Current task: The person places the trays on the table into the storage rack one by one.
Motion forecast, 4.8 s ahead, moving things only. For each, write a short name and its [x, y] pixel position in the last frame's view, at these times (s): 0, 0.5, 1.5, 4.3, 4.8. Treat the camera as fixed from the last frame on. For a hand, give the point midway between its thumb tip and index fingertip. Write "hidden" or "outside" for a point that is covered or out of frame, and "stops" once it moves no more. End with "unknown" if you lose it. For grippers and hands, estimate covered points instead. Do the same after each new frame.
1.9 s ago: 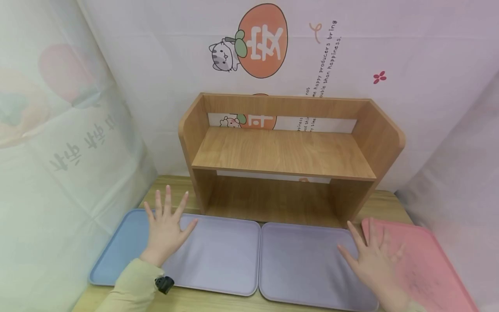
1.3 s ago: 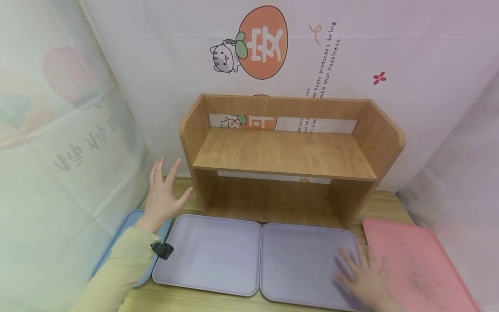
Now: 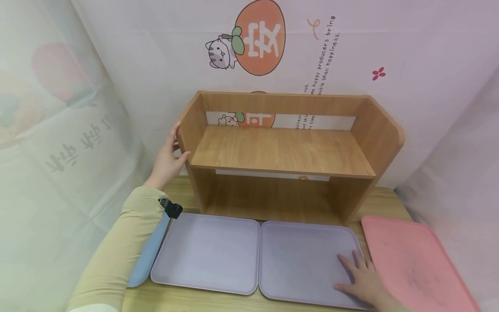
lavender plastic tray: [313, 263] [313, 263] [315, 264] hidden [276, 214]
right hand: [343, 272] [345, 272] [364, 270] unknown

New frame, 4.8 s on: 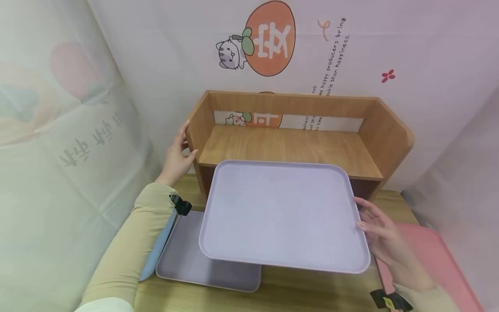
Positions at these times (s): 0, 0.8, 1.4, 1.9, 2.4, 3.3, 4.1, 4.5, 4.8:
lavender plastic tray: [283, 213] [283, 184] [280, 166] [277, 164] [270, 164] [267, 167] [254, 172] [249, 172] [246, 169]
right hand: [361, 213] [349, 196] [336, 185] [326, 187] [318, 189] [335, 180] [314, 197] [304, 198] [299, 195]

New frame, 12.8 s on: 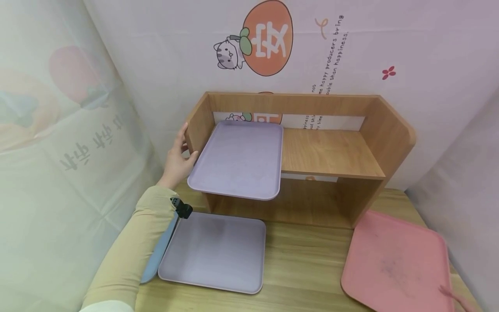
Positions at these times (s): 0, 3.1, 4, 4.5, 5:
pink plastic tray: [398, 267] hidden [335, 175] [333, 170] [331, 167]

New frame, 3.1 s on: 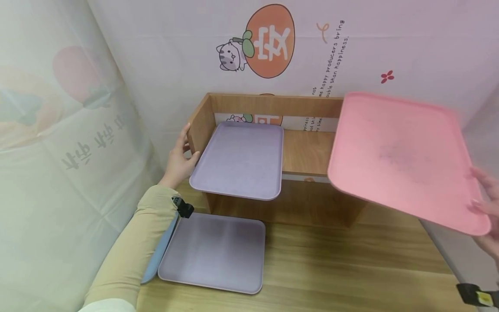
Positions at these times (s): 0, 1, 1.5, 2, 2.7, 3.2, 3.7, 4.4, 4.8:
pink plastic tray: hidden [335, 176] [333, 171] [331, 168] stops

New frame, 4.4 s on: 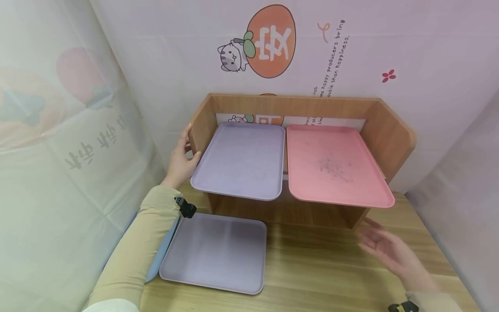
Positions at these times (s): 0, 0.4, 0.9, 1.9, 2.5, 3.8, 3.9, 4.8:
lavender plastic tray: [218, 252] [218, 252] [218, 252] [217, 252] [219, 253] [245, 256] [246, 256] [264, 240]
right hand: [374, 225] [337, 244] [302, 250] [269, 256] [271, 255] [297, 253] [297, 253] [317, 246]

